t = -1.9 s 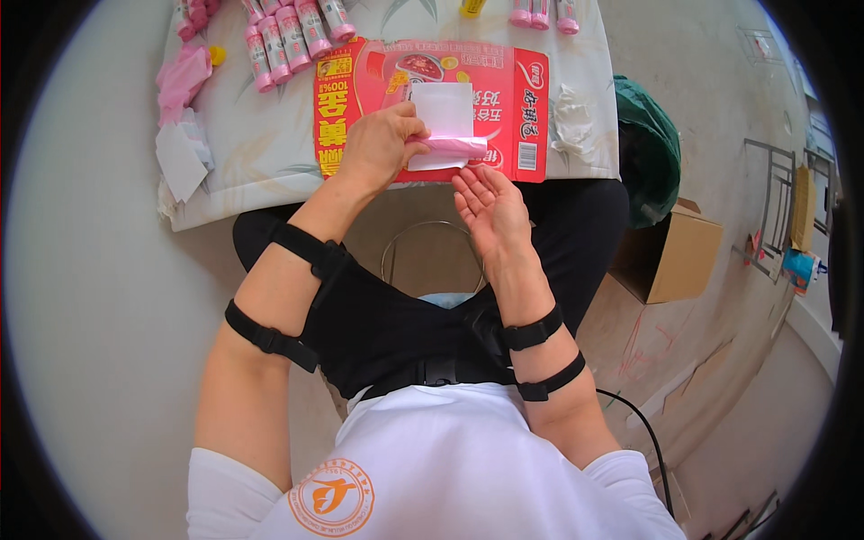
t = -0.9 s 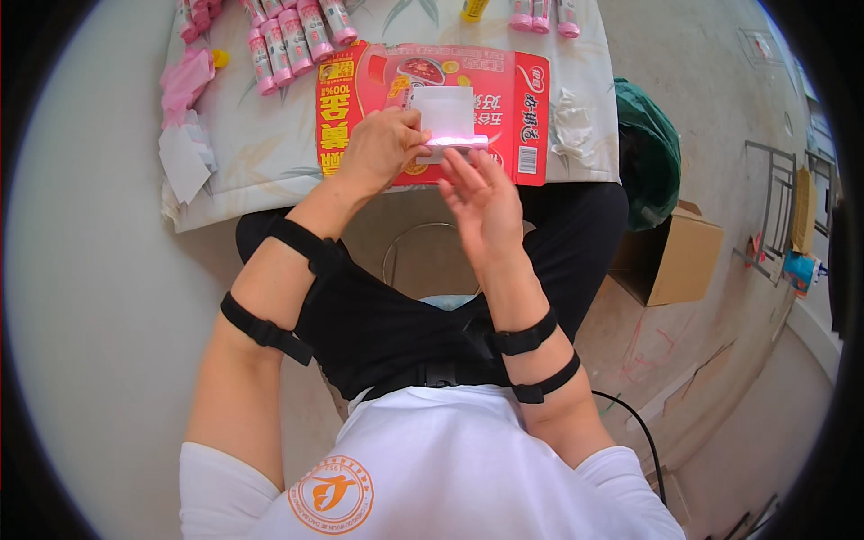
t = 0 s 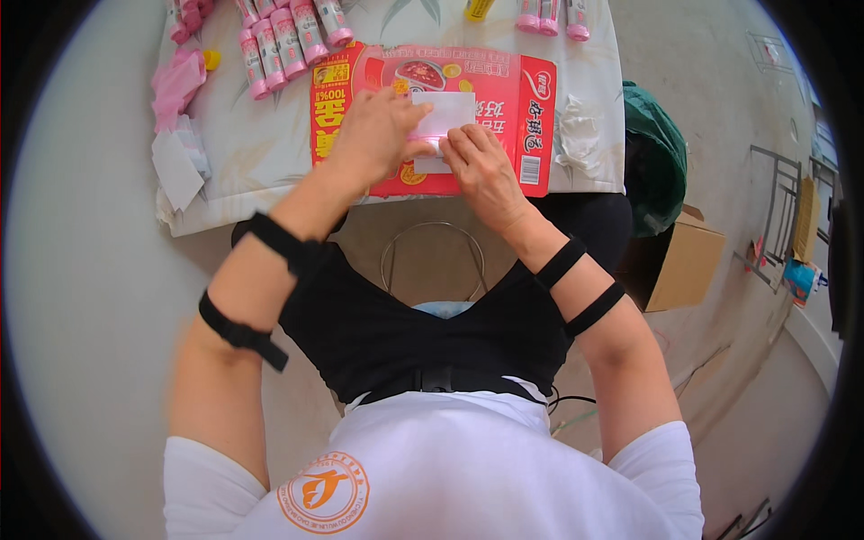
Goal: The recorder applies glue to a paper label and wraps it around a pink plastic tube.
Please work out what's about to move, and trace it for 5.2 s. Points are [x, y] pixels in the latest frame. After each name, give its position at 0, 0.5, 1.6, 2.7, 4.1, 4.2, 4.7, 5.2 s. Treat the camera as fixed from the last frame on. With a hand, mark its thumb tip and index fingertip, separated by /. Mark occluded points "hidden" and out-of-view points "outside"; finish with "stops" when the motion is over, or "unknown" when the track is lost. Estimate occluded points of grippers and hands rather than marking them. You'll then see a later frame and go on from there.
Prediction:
pink plastic roll: [432, 144] [441, 141] [436, 112] [244, 419] outside outside [326, 459] [332, 510]
printed paper label: [443, 123] [442, 123] [445, 105] [274, 415] outside outside [387, 473] [372, 520]
left hand: [424, 157]/[420, 133] [419, 150]/[423, 141] [447, 197]/[440, 157] [291, 453]/[303, 396] outside outside outside/[332, 464] outside/[335, 508]
right hand: [457, 163]/[451, 143] [461, 155]/[455, 132] [469, 127]/[468, 107] [358, 444]/[370, 457] outside outside/[466, 528] [435, 489]/[524, 347] [421, 521]/[490, 483]

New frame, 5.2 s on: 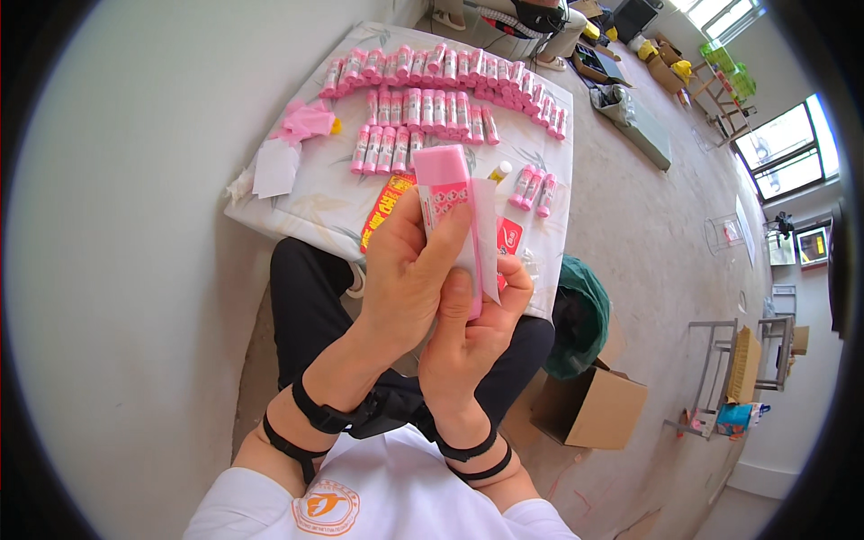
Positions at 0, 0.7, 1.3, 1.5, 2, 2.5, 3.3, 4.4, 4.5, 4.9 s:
pink plastic roll: [450, 227] [460, 229] [460, 226] [467, 235] [472, 246] [475, 249] [488, 250] [493, 240] [495, 242] [497, 234]
printed paper label: [462, 232] [469, 235] [462, 232] [471, 241] [477, 259] [475, 262] [489, 267] [492, 251] [494, 253] [495, 242]
left hand: [454, 207]/[469, 205] [465, 202]/[492, 192] [472, 205]/[491, 195] [473, 217]/[492, 197] [491, 239]/[502, 222] [484, 237]/[507, 234] [488, 240]/[528, 220] [547, 351]/[529, 229] [551, 336]/[532, 227] [523, 245]/[522, 227]
right hand: [458, 279]/[491, 251] [465, 280]/[485, 239] [475, 277]/[490, 237] [470, 293]/[495, 251] [484, 317]/[521, 252] [464, 310]/[495, 267] [462, 320]/[495, 267] [448, 298]/[469, 265] [444, 300]/[470, 267] [457, 305]/[487, 260]

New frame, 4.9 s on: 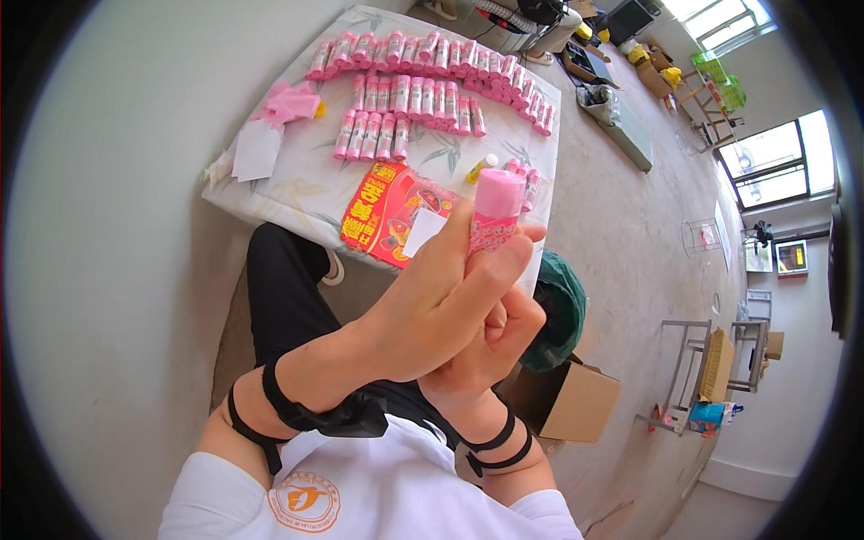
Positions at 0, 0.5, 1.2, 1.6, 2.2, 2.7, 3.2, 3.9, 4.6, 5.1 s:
pink plastic roll: [494, 232] [490, 218] [484, 209] [491, 227] [508, 239] [496, 239] [487, 248] [482, 287] [461, 296] [445, 292]
printed paper label: [491, 240] [488, 228] [484, 214] [491, 238] [507, 248] [494, 248] [485, 263] [481, 296] [459, 306] [444, 294]
left hand: [523, 247]/[518, 226] [492, 217]/[517, 217] [485, 165]/[499, 177] [486, 191]/[520, 180] [512, 218]/[538, 190] [504, 223]/[530, 195] [480, 224]/[533, 213] [485, 252]/[522, 243] [464, 253]/[494, 265] [446, 229]/[474, 259]
right hand: [450, 303]/[482, 258] [437, 292]/[479, 250] [463, 257]/[494, 191] [448, 293]/[480, 230] [435, 318]/[451, 314] [449, 339]/[457, 334] [467, 356]/[466, 351] [555, 365]/[495, 330] [440, 339]/[475, 321] [535, 272]/[498, 244]

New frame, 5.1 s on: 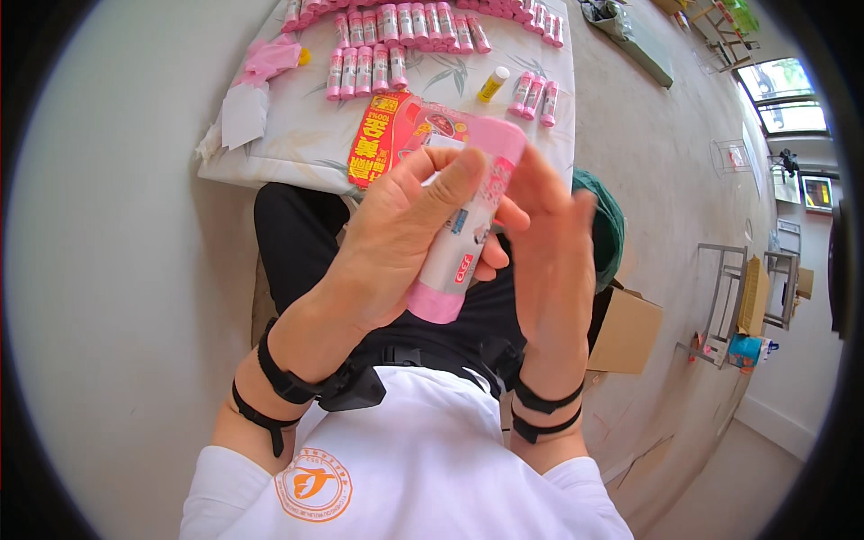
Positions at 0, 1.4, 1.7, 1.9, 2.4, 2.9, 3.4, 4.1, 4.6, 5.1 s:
pink plastic roll: [466, 220] [499, 237] [490, 231] [485, 225] [474, 248] [473, 299] [475, 304] [467, 309] [466, 303] [464, 252]
printed paper label: [464, 223] [494, 240] [486, 239] [481, 235] [471, 253] [469, 298] [479, 304] [470, 309] [465, 303] [461, 256]
left hand: [453, 139]/[498, 176] [479, 281]/[477, 194] [459, 280]/[487, 225] [447, 269]/[479, 216] [454, 283]/[468, 240] [412, 303]/[423, 267] [439, 336]/[445, 268] [451, 330]/[447, 282] [428, 307]/[432, 286] [443, 275]/[462, 275]
right hand: [576, 186]/[525, 155] [542, 189]/[507, 155] [551, 184]/[497, 137] [524, 195]/[503, 127] [480, 220]/[470, 176] [485, 331]/[516, 253] [505, 324]/[516, 276] [486, 335]/[513, 289] [484, 303]/[508, 277] [491, 222]/[507, 147]

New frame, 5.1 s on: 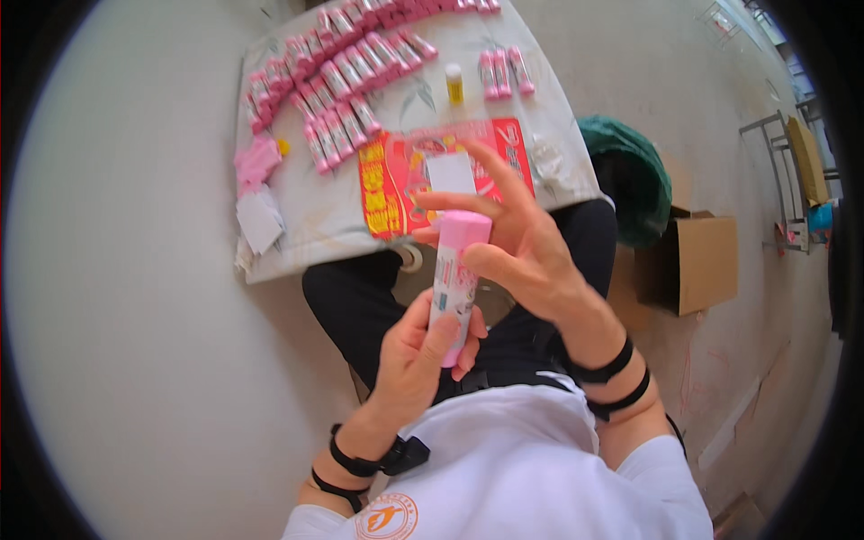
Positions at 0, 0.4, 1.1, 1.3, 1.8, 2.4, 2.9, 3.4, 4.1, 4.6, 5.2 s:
pink plastic roll: [455, 285] [446, 278] [441, 274] [444, 275] [437, 283] [445, 291] [450, 292] [447, 288] [440, 293] [442, 299] [430, 297]
printed paper label: [454, 290] [442, 290] [439, 284] [442, 285] [436, 291] [445, 301] [449, 299] [447, 298] [440, 304] [442, 309] [429, 307]
left hand: [445, 314]/[472, 301] [439, 326]/[425, 260] [442, 320]/[435, 255] [451, 323]/[453, 267] [449, 326]/[471, 276] [453, 329]/[471, 271] [461, 332]/[461, 264] [467, 330]/[461, 263] [467, 346]/[461, 267] [464, 354]/[459, 272] [444, 329]/[462, 279]
right hand: [460, 251]/[454, 160] [455, 252]/[443, 188] [444, 256]/[447, 163] [440, 244]/[431, 174] [441, 260]/[421, 170] [452, 261]/[428, 174] [453, 260]/[422, 181] [452, 260]/[422, 189] [439, 246]/[415, 171] [447, 261]/[427, 166] [436, 280]/[430, 173]

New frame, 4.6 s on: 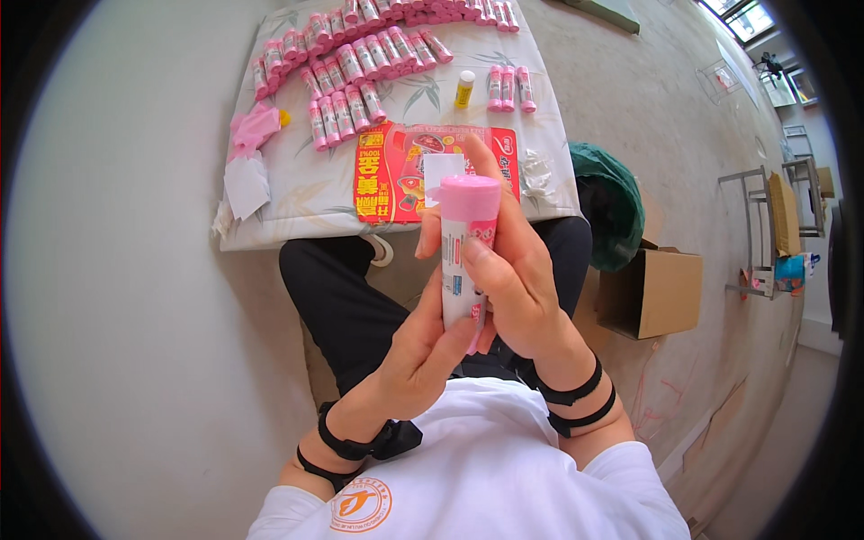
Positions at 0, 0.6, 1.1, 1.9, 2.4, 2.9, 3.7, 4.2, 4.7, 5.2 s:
pink plastic roll: [466, 261] [455, 258] [449, 267] [450, 275] [437, 280] [489, 190] [521, 84] [499, 75] stops
printed paper label: [464, 270] [453, 268] [448, 275] [448, 286] [435, 290] [489, 191] [521, 84] [499, 75] stops
left hand: [466, 327]/[466, 251] [452, 299]/[469, 257] [430, 294]/[460, 259] [457, 333]/[460, 274] [438, 330]/[445, 273] [490, 234]/[471, 190] [343, 170]/[342, 165] [247, 127]/[229, 110] [251, 119]/[250, 108] [255, 122]/[254, 108]
right hand: [475, 228]/[462, 146] [455, 248]/[463, 153] [451, 251]/[444, 167] [450, 253]/[435, 198] [443, 262]/[423, 229] [479, 189]/[484, 177] [518, 76]/[531, 76] [441, 222]/[438, 215] [376, 238]/[370, 230] [389, 230]/[385, 222]

